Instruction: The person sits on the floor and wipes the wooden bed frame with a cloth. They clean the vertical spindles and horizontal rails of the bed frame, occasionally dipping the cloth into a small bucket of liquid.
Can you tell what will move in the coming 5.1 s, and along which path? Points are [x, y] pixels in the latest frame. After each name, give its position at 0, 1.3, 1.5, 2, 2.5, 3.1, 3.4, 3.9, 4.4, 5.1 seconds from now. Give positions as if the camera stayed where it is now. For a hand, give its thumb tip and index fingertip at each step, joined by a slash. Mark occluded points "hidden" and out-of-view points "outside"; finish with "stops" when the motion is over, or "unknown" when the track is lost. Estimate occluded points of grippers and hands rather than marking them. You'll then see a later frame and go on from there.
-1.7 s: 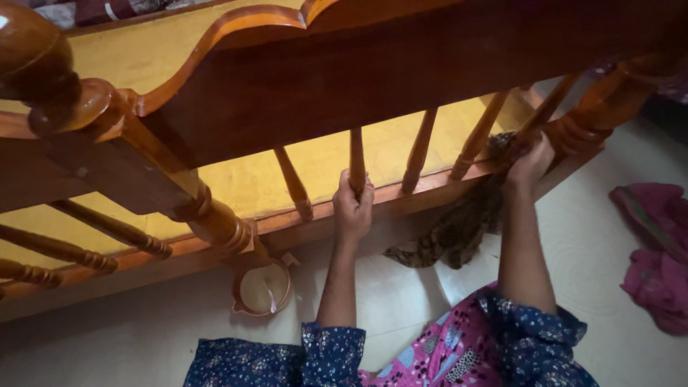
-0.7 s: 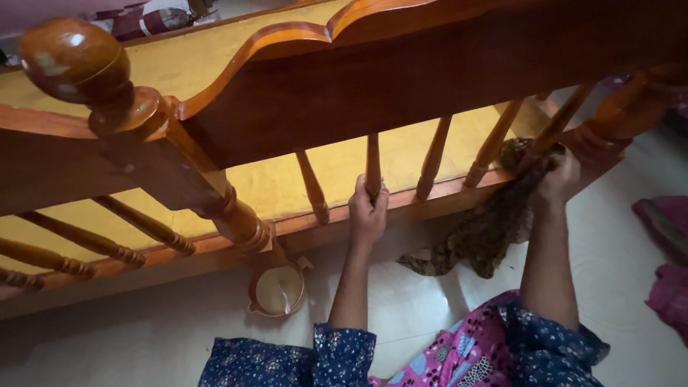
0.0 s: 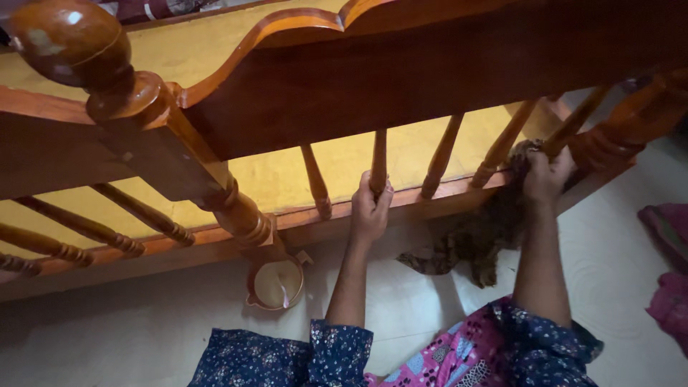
brown patterned cloth: [486, 230] [480, 229] [482, 230] [489, 237] [491, 232] [485, 238] [477, 238] [475, 240] [489, 236] [456, 247]
right hand: [533, 151]/[537, 141] [521, 166]/[539, 145] [542, 186]/[549, 165] [543, 193]/[558, 178] [538, 179]/[544, 166] [530, 189]/[536, 178] [516, 187]/[519, 175] [536, 189]/[543, 172] [515, 174]/[539, 158] [518, 174]/[543, 166]

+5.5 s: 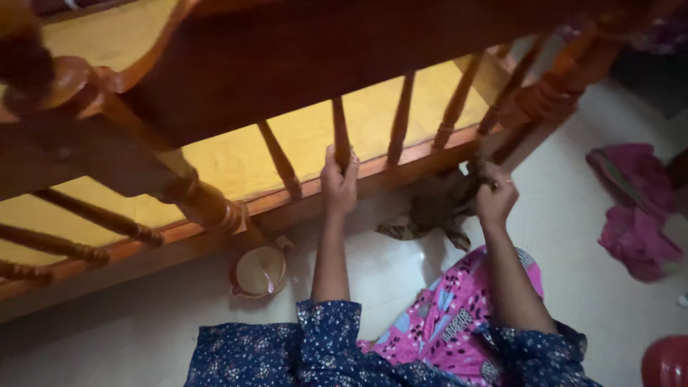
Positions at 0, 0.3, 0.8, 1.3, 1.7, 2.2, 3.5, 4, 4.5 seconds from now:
brown patterned cloth: [439, 204] [458, 202] [454, 207] [449, 202] [436, 211] [440, 215] [418, 207] [396, 220] [412, 211]
right hand: [492, 178]/[493, 162] [503, 153]/[516, 129] [500, 143]/[501, 121] [480, 168]/[487, 151] [429, 161]/[458, 131] [479, 185]/[478, 177] [436, 165]/[433, 155] [391, 182]/[418, 148] [430, 175]/[433, 157]

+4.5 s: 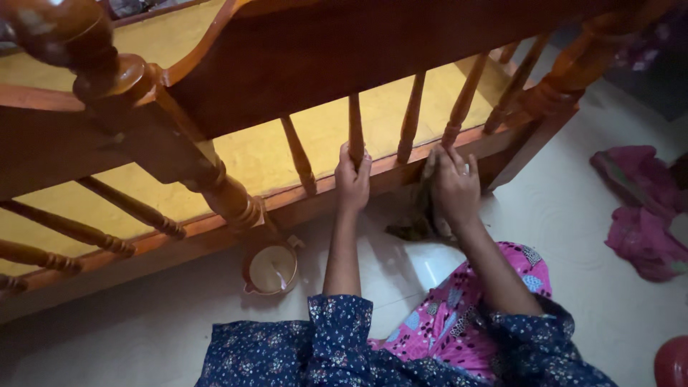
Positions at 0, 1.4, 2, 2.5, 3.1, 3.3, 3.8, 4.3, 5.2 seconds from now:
brown patterned cloth: [424, 206] [436, 204] [422, 208] [418, 215] [438, 212] [431, 212] [420, 219] [442, 206] [445, 205]
right hand: [440, 171]/[443, 153] [435, 142]/[452, 124] [442, 160]/[437, 153] [433, 163]/[429, 152] [470, 174]/[466, 173] [443, 161]/[444, 145] [432, 166]/[438, 141] [481, 167]/[481, 146] [470, 161]/[478, 126]

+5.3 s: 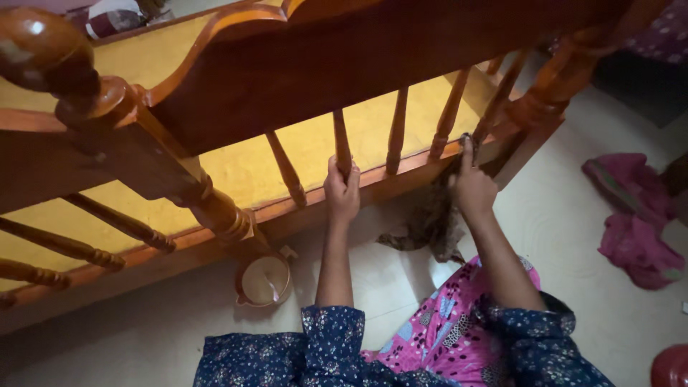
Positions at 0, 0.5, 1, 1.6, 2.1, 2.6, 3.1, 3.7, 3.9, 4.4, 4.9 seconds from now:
brown patterned cloth: [434, 217] [412, 221] [405, 234] [428, 237] [415, 240] [401, 256] [397, 237] [422, 226] [429, 221] [424, 226] [441, 217]
left hand: [355, 166]/[348, 159] [355, 166]/[349, 156] [357, 167]/[351, 159] [370, 197]/[349, 176] [359, 265]/[355, 256] [360, 265]/[366, 268] [359, 263]/[365, 265] [351, 262]/[359, 266] [348, 262]/[356, 268] [375, 249]/[378, 252] [402, 150]/[387, 146]
right hand: [454, 174]/[469, 135] [419, 196]/[432, 166] [421, 201]/[419, 171] [372, 267]/[371, 250] [360, 255]/[362, 250] [387, 219]/[392, 214] [400, 184]/[394, 165] [444, 168]/[436, 155] [465, 166]/[462, 147] [453, 176]/[445, 158] [464, 153]/[456, 141]

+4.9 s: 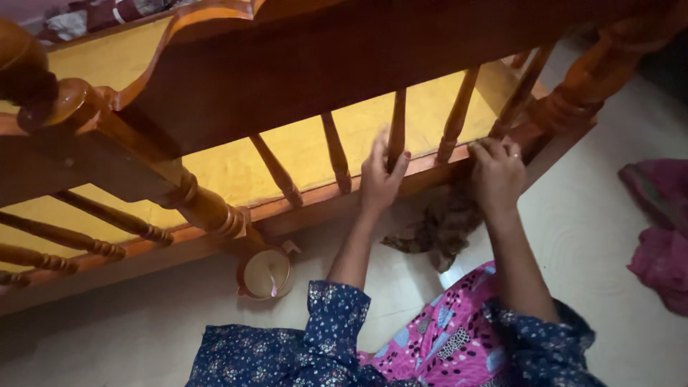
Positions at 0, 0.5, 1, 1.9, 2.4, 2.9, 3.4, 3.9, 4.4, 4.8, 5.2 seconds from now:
brown patterned cloth: [447, 224] [447, 216] [427, 233] [409, 243] [426, 238] [426, 227] [432, 231] [441, 223] [434, 225] [444, 214] [443, 217]
left hand: [407, 152]/[393, 146] [409, 152]/[401, 152] [393, 168]/[395, 143] [390, 171]/[404, 149] [398, 167]/[403, 150] [398, 167]/[404, 152] [400, 163]/[402, 150] stops
right hand: [477, 157]/[469, 144] [488, 169]/[475, 154] [446, 186]/[439, 163] [416, 199]/[410, 166] [448, 183]/[472, 164] [457, 169]/[486, 160] [386, 211]/[411, 194] [486, 159]/[507, 144] [458, 178]/[482, 163] [496, 144]/[525, 132] [489, 153]/[518, 144]

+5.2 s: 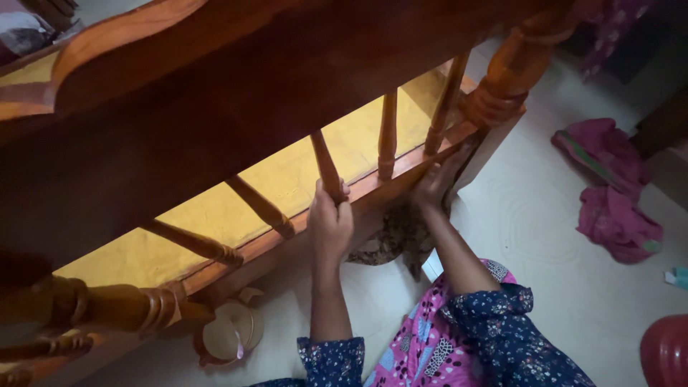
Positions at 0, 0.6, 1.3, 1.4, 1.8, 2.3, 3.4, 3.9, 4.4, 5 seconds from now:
brown patterned cloth: [402, 234] [414, 238] [410, 246] [409, 247] [410, 252] [408, 247] [391, 254] [398, 250] [408, 244] [413, 243]
left hand: [342, 197]/[337, 181] [346, 198]/[338, 182] [348, 202]/[342, 184] [348, 202]/[343, 186] [349, 205]/[345, 186] [351, 204]/[346, 186] [354, 206]/[344, 179] stops
right hand: [435, 161]/[462, 148] [394, 197]/[408, 189] [450, 174]/[467, 149] [450, 176]/[462, 153] [439, 174]/[469, 141] [452, 163]/[473, 143] [418, 190]/[428, 167] [427, 190]/[446, 174] [438, 166]/[470, 146] [448, 176]/[460, 170]

